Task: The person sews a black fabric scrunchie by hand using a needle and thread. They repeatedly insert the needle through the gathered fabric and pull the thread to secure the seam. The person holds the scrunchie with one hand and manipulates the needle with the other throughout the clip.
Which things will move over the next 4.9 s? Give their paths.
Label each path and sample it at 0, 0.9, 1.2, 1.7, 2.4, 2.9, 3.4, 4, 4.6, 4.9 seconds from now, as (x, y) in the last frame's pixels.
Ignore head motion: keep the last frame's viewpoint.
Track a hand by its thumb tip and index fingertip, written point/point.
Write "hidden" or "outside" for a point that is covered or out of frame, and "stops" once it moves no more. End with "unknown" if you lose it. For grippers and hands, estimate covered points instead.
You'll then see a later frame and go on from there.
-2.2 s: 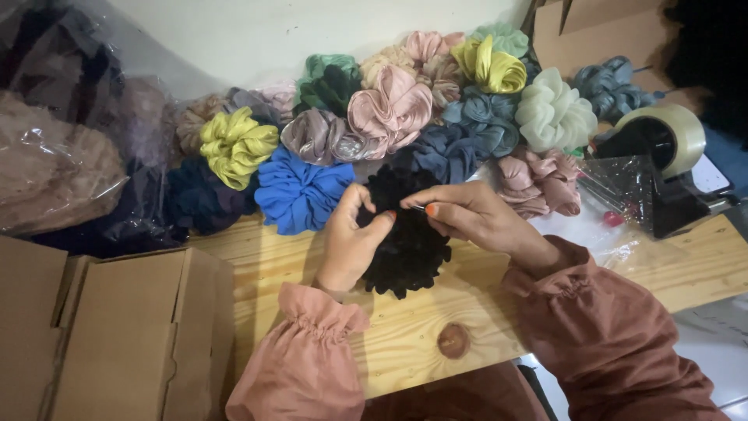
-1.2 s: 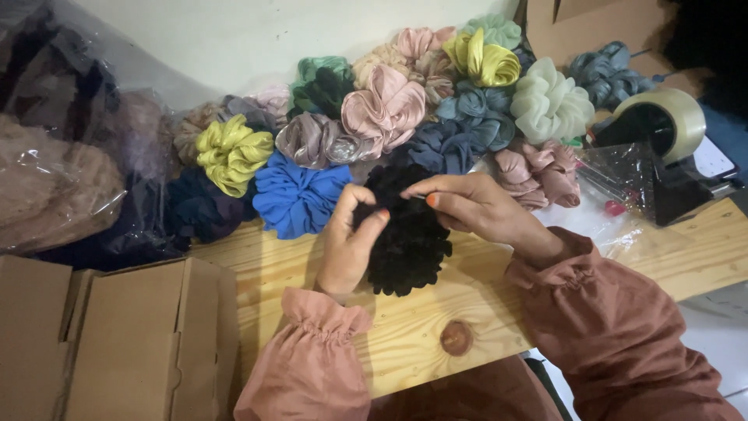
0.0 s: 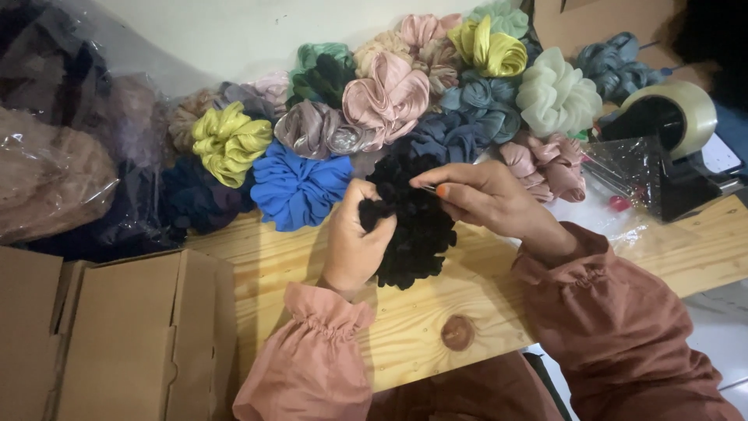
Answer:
black ruffled scrunchie: (409, 220) (398, 205) stops
thin metal needle tool: (429, 189) (429, 185) (424, 192) (422, 204) (425, 203) (429, 191) (427, 200) (430, 185) (416, 203) (427, 196)
left hand: (387, 209)/(377, 199) (376, 192)/(370, 194) (374, 195)/(362, 180) (370, 205)/(361, 181) (393, 197)/(367, 179) (395, 209)/(381, 182) (386, 209)/(380, 179) (385, 205)/(389, 193) (394, 202)/(381, 203) (376, 198)/(367, 190)
right hand: (445, 187)/(414, 181) (443, 184)/(417, 172) (434, 193)/(411, 176) (432, 202)/(407, 187) (448, 203)/(421, 193) (441, 187)/(413, 183) (438, 201)/(417, 194) (446, 185)/(415, 168) (425, 201)/(407, 198) (444, 197)/(417, 190)

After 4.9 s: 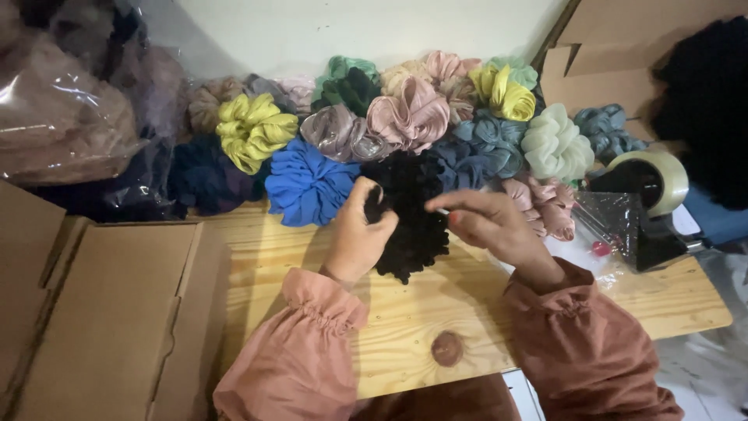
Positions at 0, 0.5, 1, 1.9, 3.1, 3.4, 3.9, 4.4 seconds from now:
thin metal needle tool: (443, 212) (428, 234) (446, 207) (441, 209) (449, 199) (436, 215) stops
left hand: (388, 208)/(380, 199) (392, 209)/(396, 181) (397, 211)/(384, 186) (379, 223)/(383, 201) (373, 209)/(360, 175) (398, 206)/(396, 182) (390, 197)/(373, 183) (385, 193)/(373, 183)
right hand: (459, 215)/(435, 204) (439, 231)/(418, 209) (458, 208)/(436, 201) (452, 210)/(431, 198) (461, 200)/(438, 187) (448, 215)/(425, 193) (451, 212)/(427, 206) (449, 217)/(428, 216)

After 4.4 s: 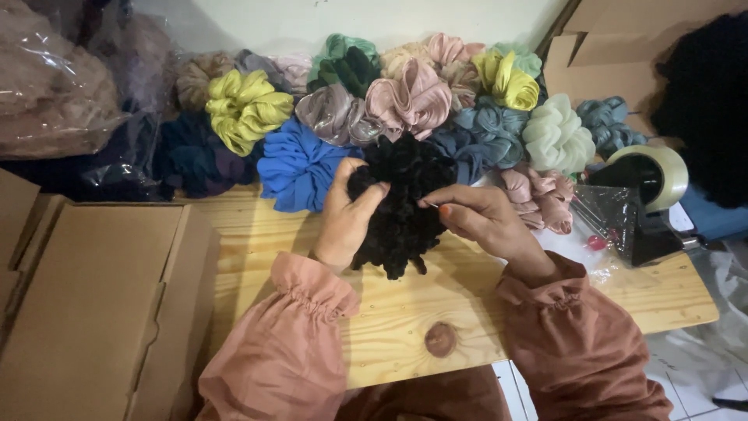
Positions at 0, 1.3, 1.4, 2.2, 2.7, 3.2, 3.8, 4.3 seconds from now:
thin metal needle tool: (434, 206) (426, 211) (427, 214) (433, 206) (442, 205) (428, 222) (441, 194) (432, 205)
left hand: (383, 182)/(371, 171) (398, 179)/(377, 176) (400, 180)/(380, 178) (403, 199)/(379, 173) (393, 199)/(378, 161) (408, 190)/(387, 194) (401, 194)/(386, 189) (388, 195)/(396, 190)
right hand: (449, 209)/(428, 207) (436, 215)/(418, 215) (433, 213)/(418, 216) (445, 208)/(425, 208) (452, 207)/(433, 202) (438, 221)/(413, 207) (452, 196)/(430, 187) (444, 207)/(429, 191)

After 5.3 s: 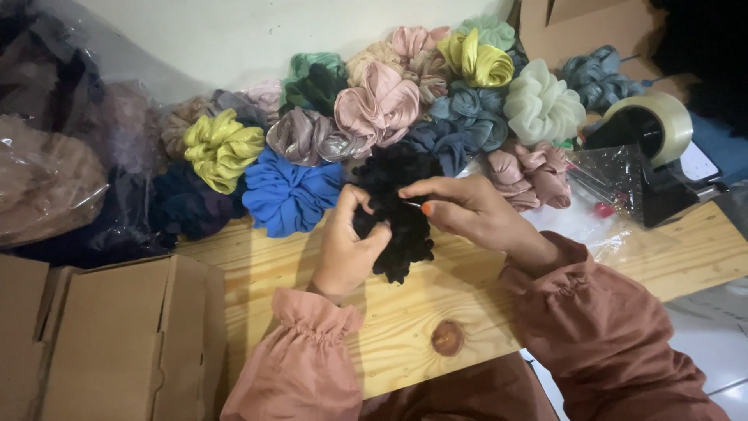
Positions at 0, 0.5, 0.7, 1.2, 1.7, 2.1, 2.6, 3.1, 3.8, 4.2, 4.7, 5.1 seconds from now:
thin metal needle tool: (414, 203) (414, 192) (410, 202) (413, 199) (409, 210) (408, 213) (407, 212) (410, 207) (416, 195) (414, 188) (401, 223) (415, 207)
left hand: (385, 222)/(369, 210) (378, 220)/(347, 157) (380, 223)/(377, 178) (388, 207)/(369, 210) (371, 202)/(353, 201) (374, 203)/(358, 198) (380, 205)/(364, 199) (373, 205)/(357, 196) (372, 198)/(356, 191) (376, 201)/(361, 193) (389, 202)/(364, 201) (382, 201)/(363, 201)
right hand: (430, 205)/(406, 193) (430, 197)/(406, 183) (423, 202)/(404, 191) (424, 200)/(402, 190) (423, 210)/(404, 212) (425, 213)/(401, 205) (417, 209)/(398, 204) (419, 205)/(402, 212) (425, 199)/(414, 168) (423, 193)/(411, 177) (409, 221)/(393, 212) (426, 208)/(406, 197)

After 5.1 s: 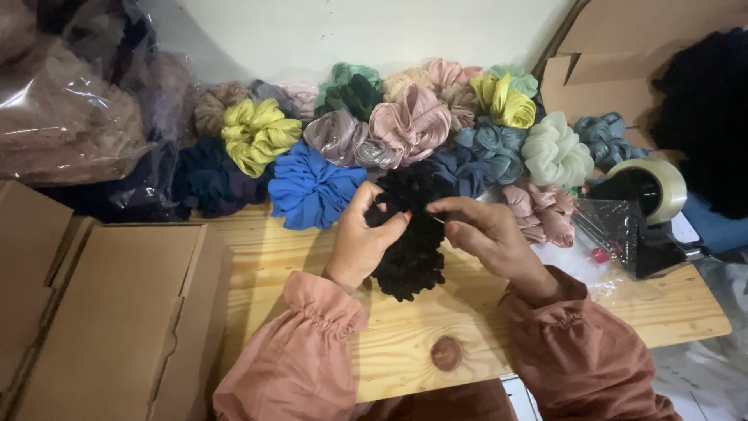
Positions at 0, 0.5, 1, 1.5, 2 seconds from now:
thin metal needle tool: (439, 221) (456, 218) (436, 236) (443, 214) (444, 220)
left hand: (404, 212)/(387, 208) (410, 213)/(387, 210) (410, 212)/(390, 211) (410, 222)/(395, 209) (396, 228)/(389, 212)
right hand: (450, 224)/(433, 210) (463, 225)/(445, 201) (444, 233)/(427, 210) (458, 218)/(435, 207) (455, 217)/(431, 218)

